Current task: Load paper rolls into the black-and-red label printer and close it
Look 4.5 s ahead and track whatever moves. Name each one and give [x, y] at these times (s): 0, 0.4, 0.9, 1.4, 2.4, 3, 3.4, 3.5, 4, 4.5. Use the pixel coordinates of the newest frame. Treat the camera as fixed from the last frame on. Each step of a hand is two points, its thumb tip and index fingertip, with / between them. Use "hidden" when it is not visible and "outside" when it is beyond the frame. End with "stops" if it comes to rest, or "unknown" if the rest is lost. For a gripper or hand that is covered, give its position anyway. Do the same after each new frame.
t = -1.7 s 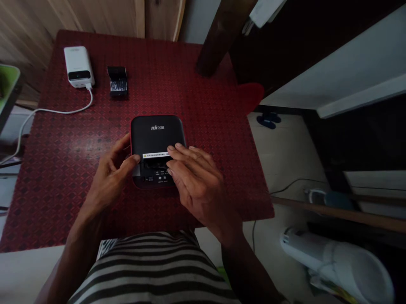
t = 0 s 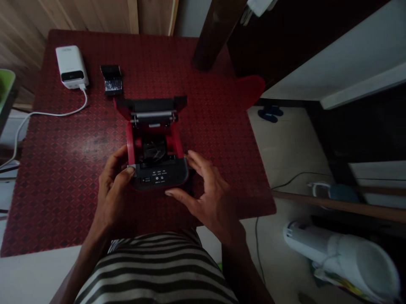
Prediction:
black paper roll with white core: [154, 149] [149, 150] [149, 143] [208, 117] [195, 123] stops
black paper roll with white core: hidden hidden hidden [190, 166] [190, 165] [148, 148] [148, 147] [148, 147] [144, 148] [146, 153]
left hand: [133, 165]/[132, 148] [138, 178]/[131, 147] [138, 177]/[133, 146] [137, 176]/[132, 146] [137, 178]/[132, 146] [138, 178]/[132, 146] [140, 178]/[132, 145] [140, 178]/[132, 145] [139, 177]/[133, 145] [137, 175]/[135, 146]
right hand: [164, 189]/[184, 151] [154, 145]/[146, 150] [152, 143]/[143, 146] [197, 116]/[207, 113] [190, 171]/[185, 160] [162, 146]/[151, 149] [154, 142]/[149, 150] [155, 142]/[148, 150] [153, 153]/[145, 164] [153, 158]/[149, 166]

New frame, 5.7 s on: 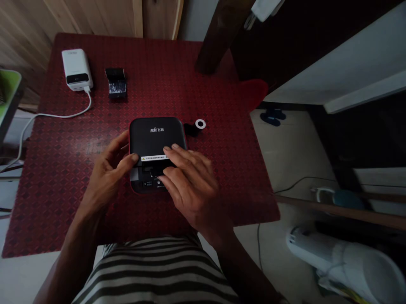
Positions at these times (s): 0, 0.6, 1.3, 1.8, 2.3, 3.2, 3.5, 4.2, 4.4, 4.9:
black paper roll with white core: [199, 127] [199, 127] [199, 127] [199, 127] [199, 127] [199, 127] [199, 127] [210, 126] [227, 146] [153, 149]
black paper roll with white core: hidden hidden hidden [156, 154] [152, 150] [208, 164] [198, 166] [198, 167] [198, 167] hidden
left hand: [140, 153]/[136, 131] [130, 155]/[133, 139] [137, 167]/[130, 144] [134, 167]/[132, 144] [141, 180]/[133, 145] stops
right hand: [162, 171]/[158, 178] [166, 180]/[170, 156] [161, 185]/[181, 158] [161, 192]/[185, 158] [155, 147]/[147, 152] [204, 168]/[204, 158] [195, 173]/[192, 159] [201, 130]/[203, 122] [206, 155]/[199, 135] [160, 145]/[153, 153]

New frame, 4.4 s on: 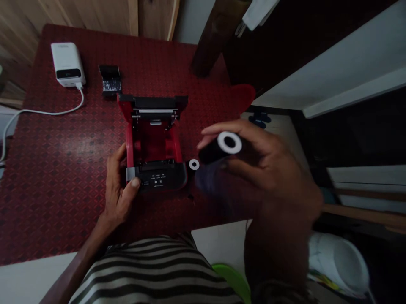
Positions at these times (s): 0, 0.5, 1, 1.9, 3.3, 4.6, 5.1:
black-and-red label printer: [155, 149] [154, 150] [153, 149] [154, 149] [155, 158] [155, 153] [155, 150]
black paper roll with white core: [222, 146] [149, 149] [152, 150] [154, 155] hidden [153, 150] [148, 148]
left hand: [136, 178]/[127, 144] [138, 179]/[129, 144] [139, 179]/[130, 144] [108, 87]/[130, 102] [130, 167]/[133, 145] [131, 167]/[129, 144] [128, 171]/[131, 147]
right hand: [202, 155]/[196, 135] [156, 146]/[149, 153] [158, 144]/[144, 148] [163, 163]/[149, 172] [162, 193]/[187, 159] [166, 190]/[182, 162] [150, 144]/[141, 145]

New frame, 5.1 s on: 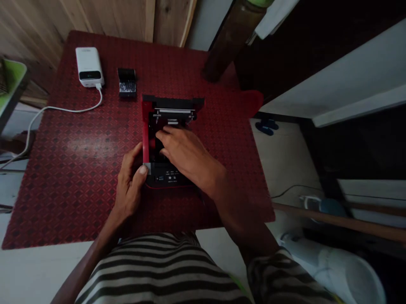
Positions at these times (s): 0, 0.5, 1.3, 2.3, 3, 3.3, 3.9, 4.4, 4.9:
black paper roll with white core: [161, 146] [160, 142] [206, 126] stops
black paper roll with white core: [208, 164] [208, 164] [208, 164] [188, 148] [163, 147] [161, 145] [168, 153] hidden hidden
left hand: [145, 165]/[146, 143] [144, 164]/[145, 143] [145, 162]/[145, 142] [144, 164]/[144, 144] [145, 163]/[145, 143] [144, 163]/[146, 144] [140, 81]/[151, 100] [158, 151]/[149, 135] [157, 151]/[150, 136]
right hand: [163, 142]/[154, 143] [165, 142]/[154, 138] [198, 130]/[204, 124] [194, 153]/[179, 144] [167, 143]/[157, 148] [168, 153]/[158, 166] [175, 164]/[172, 174] [175, 168]/[173, 171] [174, 172]/[169, 165]

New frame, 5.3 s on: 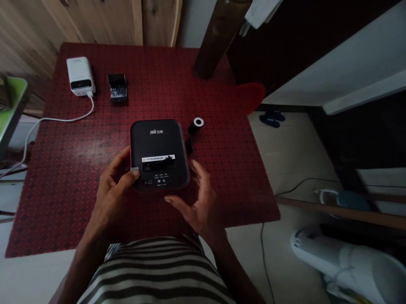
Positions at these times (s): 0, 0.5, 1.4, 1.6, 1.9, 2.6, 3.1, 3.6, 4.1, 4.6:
black paper roll with white core: [197, 125] [197, 125] [197, 125] [197, 125] [197, 125] [197, 125] [197, 125] [197, 125] [189, 148] [154, 149]
black paper roll with white core: hidden hidden [157, 153] [157, 153] [152, 149] [222, 161] [194, 165] stops
left hand: [140, 167]/[136, 148] [139, 167]/[138, 150] [135, 165]/[135, 148] [133, 167]/[135, 147] [132, 172]/[135, 147] [133, 171]/[134, 147] [131, 172]/[132, 147] [131, 172]/[133, 147] [134, 170]/[136, 147] [134, 170]/[137, 147]
right hand: [163, 192]/[187, 160] [164, 185]/[177, 163] [175, 184]/[180, 165] [178, 157]/[168, 155] [156, 146]/[147, 151] [212, 166]/[214, 155] [198, 175]/[193, 155] [192, 134]/[193, 122] [189, 158]/[181, 146] [163, 146]/[155, 155]

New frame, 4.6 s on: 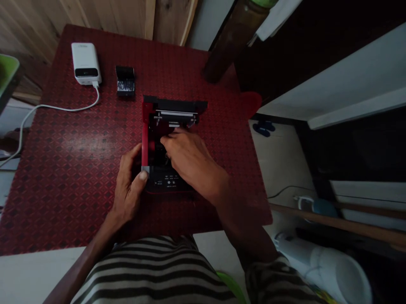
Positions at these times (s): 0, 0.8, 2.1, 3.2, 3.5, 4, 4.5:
left hand: [144, 169]/[146, 145] [132, 154]/[136, 136] [153, 154]/[146, 135] [148, 164]/[144, 149] [148, 164]/[144, 148] [147, 164]/[145, 149] [145, 173]/[144, 148]
right hand: [172, 146]/[162, 154] [171, 158]/[162, 168] [175, 169]/[166, 170] [172, 187]/[202, 158] [172, 188]/[201, 158] [171, 188]/[200, 157] [172, 148]/[163, 149]

